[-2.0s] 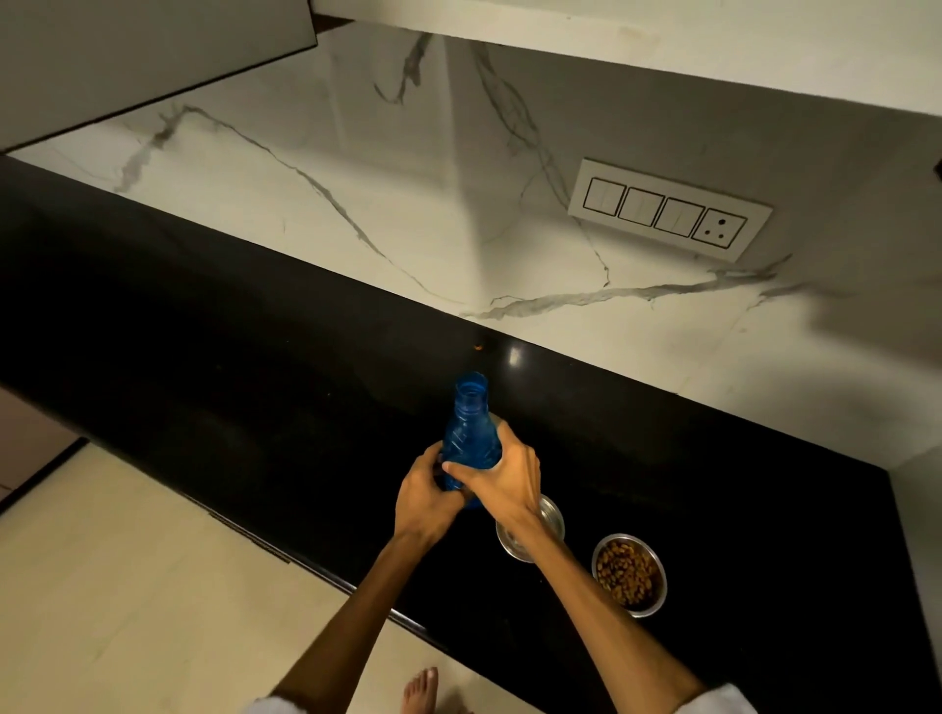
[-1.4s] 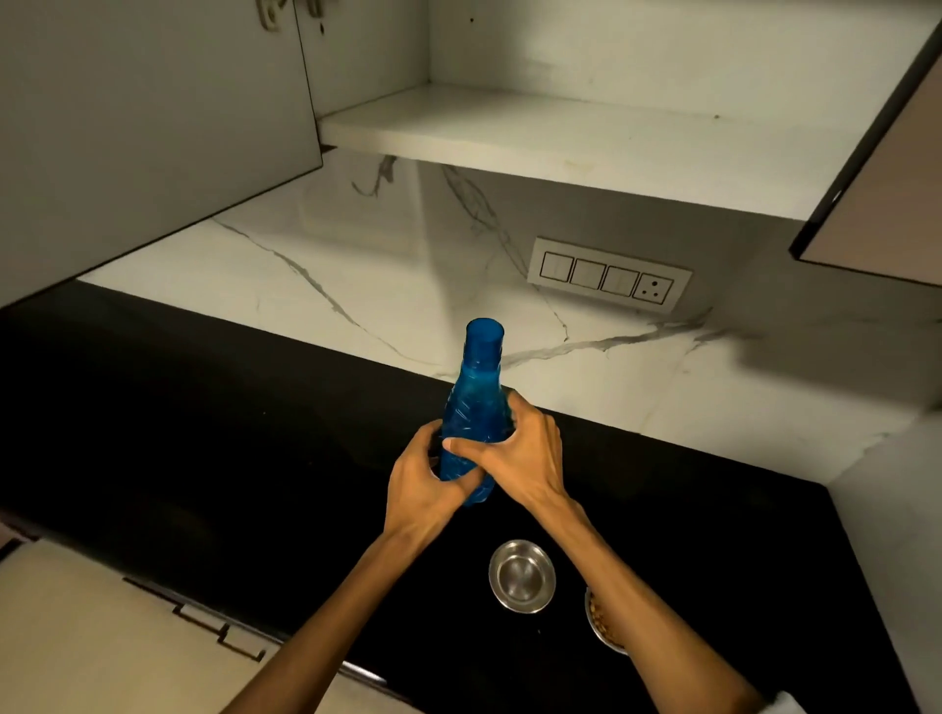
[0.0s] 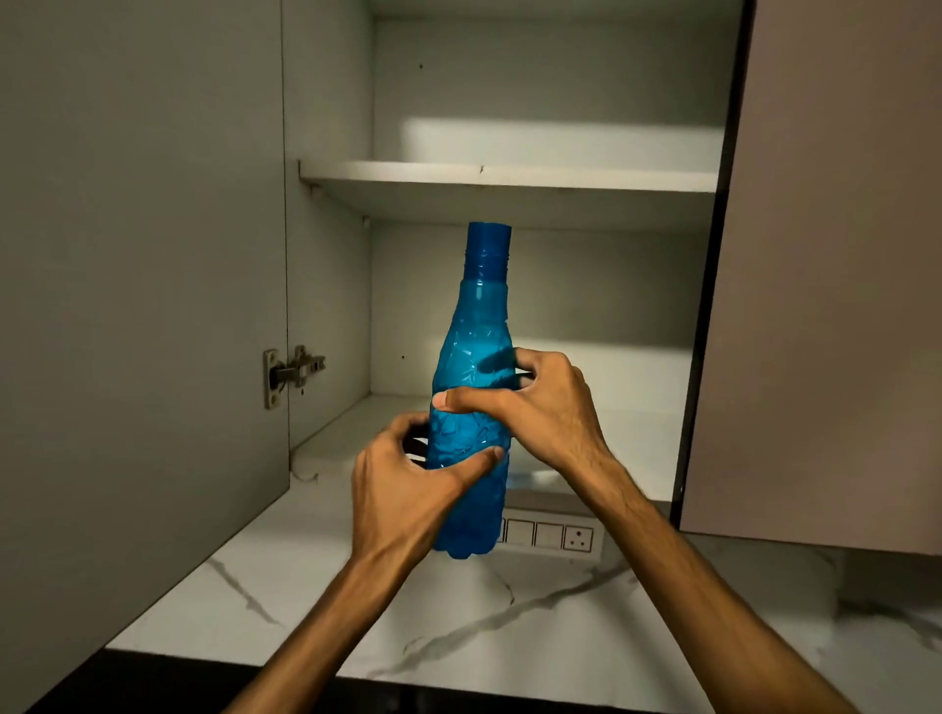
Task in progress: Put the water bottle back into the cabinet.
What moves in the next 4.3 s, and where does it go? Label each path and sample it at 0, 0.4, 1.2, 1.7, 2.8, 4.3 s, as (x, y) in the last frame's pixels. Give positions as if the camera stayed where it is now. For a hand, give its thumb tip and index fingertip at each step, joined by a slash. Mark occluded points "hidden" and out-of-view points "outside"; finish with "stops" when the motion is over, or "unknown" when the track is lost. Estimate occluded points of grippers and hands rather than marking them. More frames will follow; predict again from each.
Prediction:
blue plastic water bottle: (474, 392) (477, 343) (478, 331) (478, 333) (475, 334) (471, 325)
left hand: (488, 451)/(440, 416) (498, 385)/(448, 360) (488, 357)/(453, 341) (488, 357)/(455, 342) (481, 380)/(445, 361) (383, 534)/(309, 479)
right hand: (444, 390)/(477, 363) (450, 333)/(474, 316) (454, 320)/(477, 310) (455, 321)/(479, 316) (473, 343)/(505, 325) (346, 447)/(384, 390)

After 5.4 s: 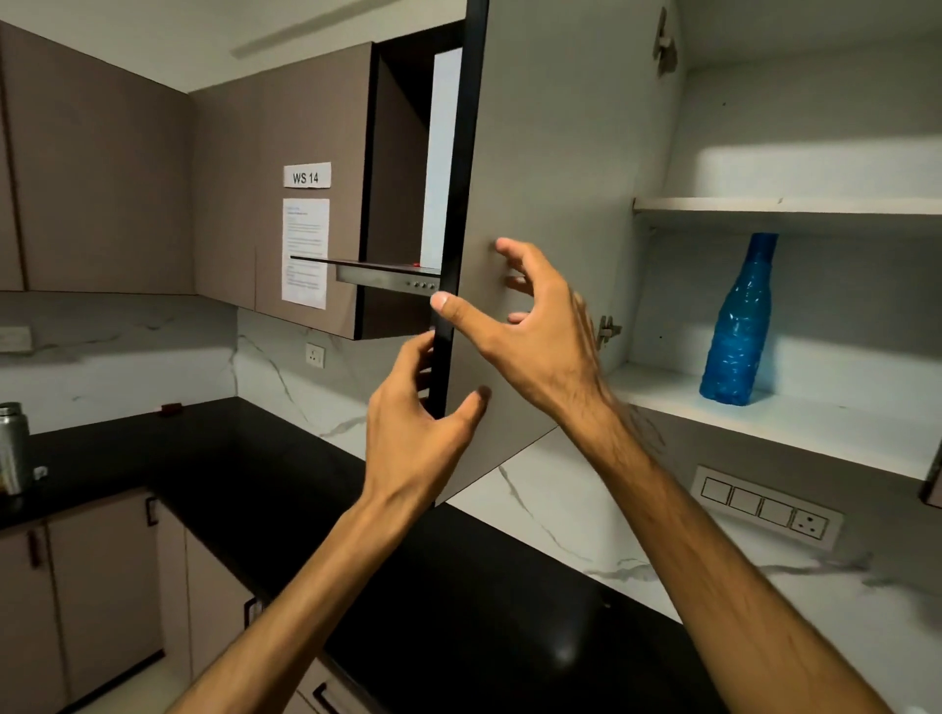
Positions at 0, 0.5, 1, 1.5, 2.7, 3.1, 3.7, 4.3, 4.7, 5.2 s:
brown cabinet door with grey inner side: (548, 199) (576, 213) (657, 234) (725, 244) (819, 290) (829, 295) (831, 292) (831, 293) (831, 301) (838, 307)
left hand: (486, 384)/(444, 323) (514, 401)/(491, 355) (654, 452)/(623, 379) (808, 500)/(745, 400) outside/(937, 401) outside outside/(933, 395) outside/(924, 395) outside/(919, 396) outside/(920, 396)
right hand: (442, 290)/(501, 234) (477, 328)/(550, 248) (626, 352)/(680, 273) (763, 370)/(833, 308) outside outside outside outside outside outside

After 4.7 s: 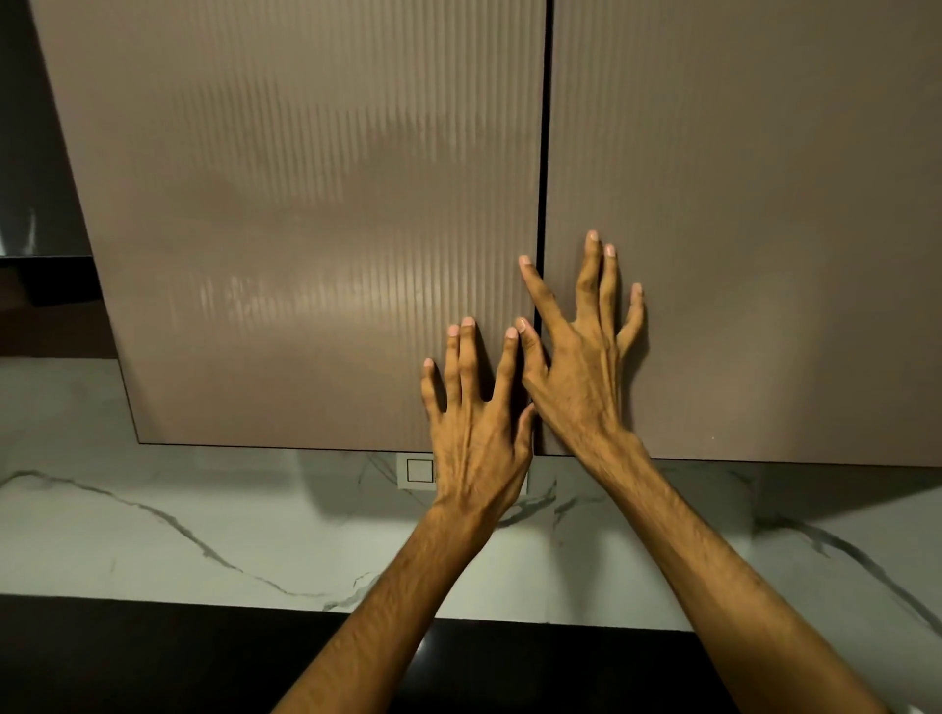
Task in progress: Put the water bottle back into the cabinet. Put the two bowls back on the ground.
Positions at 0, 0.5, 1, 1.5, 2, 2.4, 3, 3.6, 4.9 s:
brown cabinet door with grey inner side: (312, 221) (313, 229) (305, 265) (305, 265) (305, 265) (305, 265) (305, 265) hidden hidden
left hand: (534, 396)/(499, 333) (533, 400)/(499, 334) (520, 429)/(483, 360) (489, 485)/(451, 417) (468, 565)/(440, 516) (453, 659)/(427, 611) outside outside outside
right hand: (524, 311)/(539, 252) (525, 313)/(540, 253) (522, 355)/(542, 295) (511, 437)/(541, 377) (504, 545)/(533, 487) (515, 651)/(539, 595) outside outside outside

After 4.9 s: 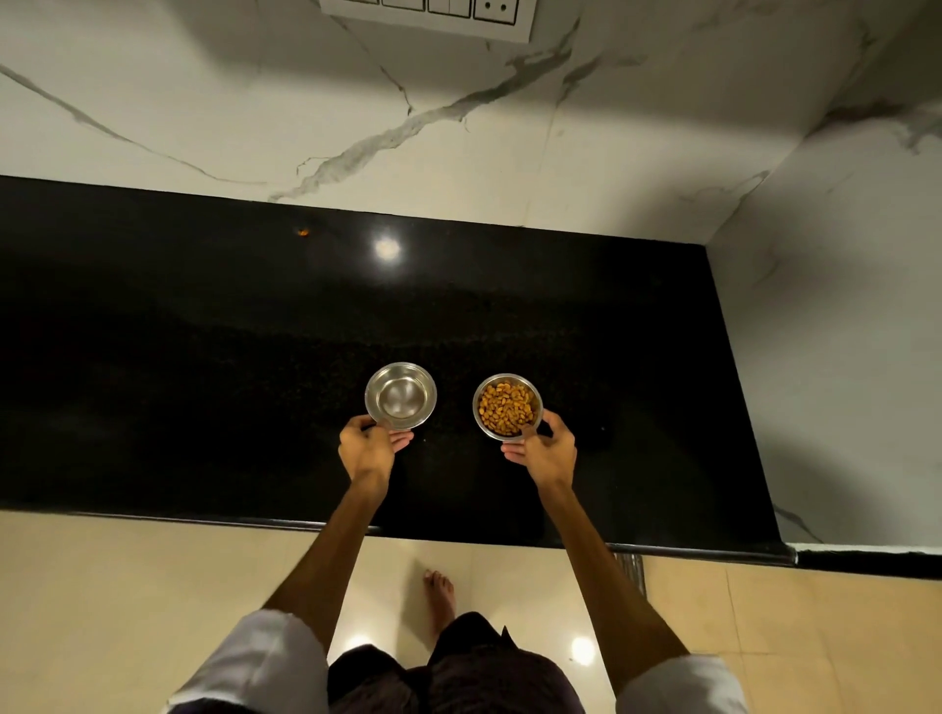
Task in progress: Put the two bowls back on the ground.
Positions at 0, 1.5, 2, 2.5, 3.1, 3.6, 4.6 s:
steel bowl of water: (400, 396) outside outside outside outside outside outside
steel bowl of pet kibble: (506, 406) outside outside outside outside outside outside
left hand: (381, 430)/(380, 417) (517, 595)/(519, 588) (612, 706)/(615, 713) outside outside outside outside
right hand: (525, 427)/(536, 410) outside/(726, 701) outside outside outside outside outside

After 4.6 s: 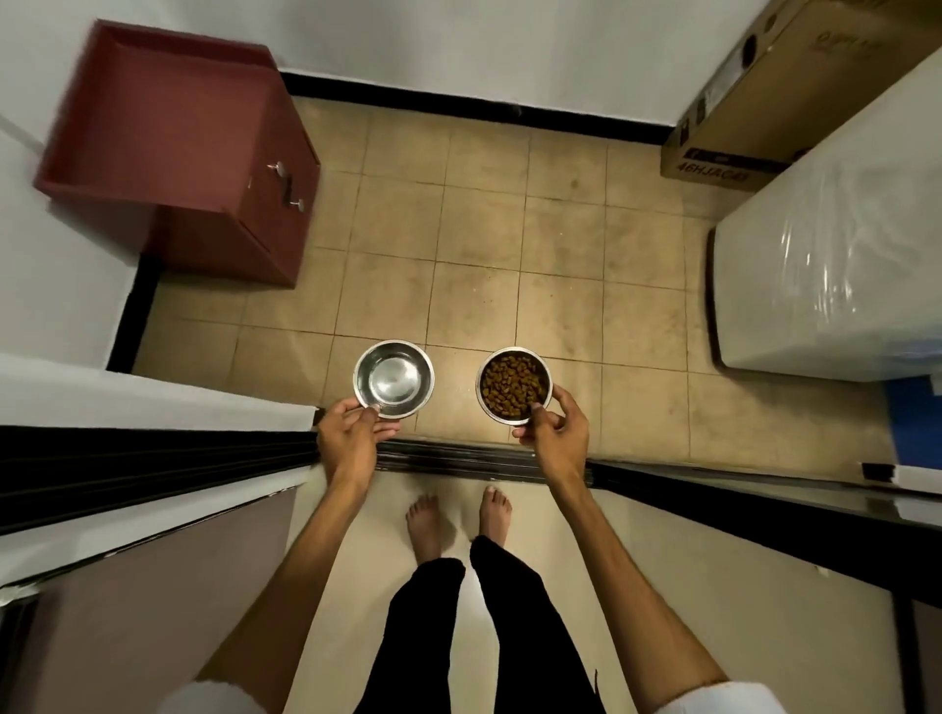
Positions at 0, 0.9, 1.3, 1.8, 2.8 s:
steel bowl of water: (393, 378) (414, 382) (420, 386) (429, 390) (443, 390)
steel bowl of pet kibble: (514, 386) (496, 387) (485, 389) (483, 394) (486, 400)
left hand: (371, 407)/(367, 403) (401, 400)/(398, 398) (409, 399)/(407, 398) (418, 402)/(418, 401) (431, 401)/(433, 400)
right hand: (539, 408)/(545, 385) (514, 397)/(516, 382) (502, 398)/(503, 385) (497, 401)/(497, 390) (497, 409)/(497, 401)

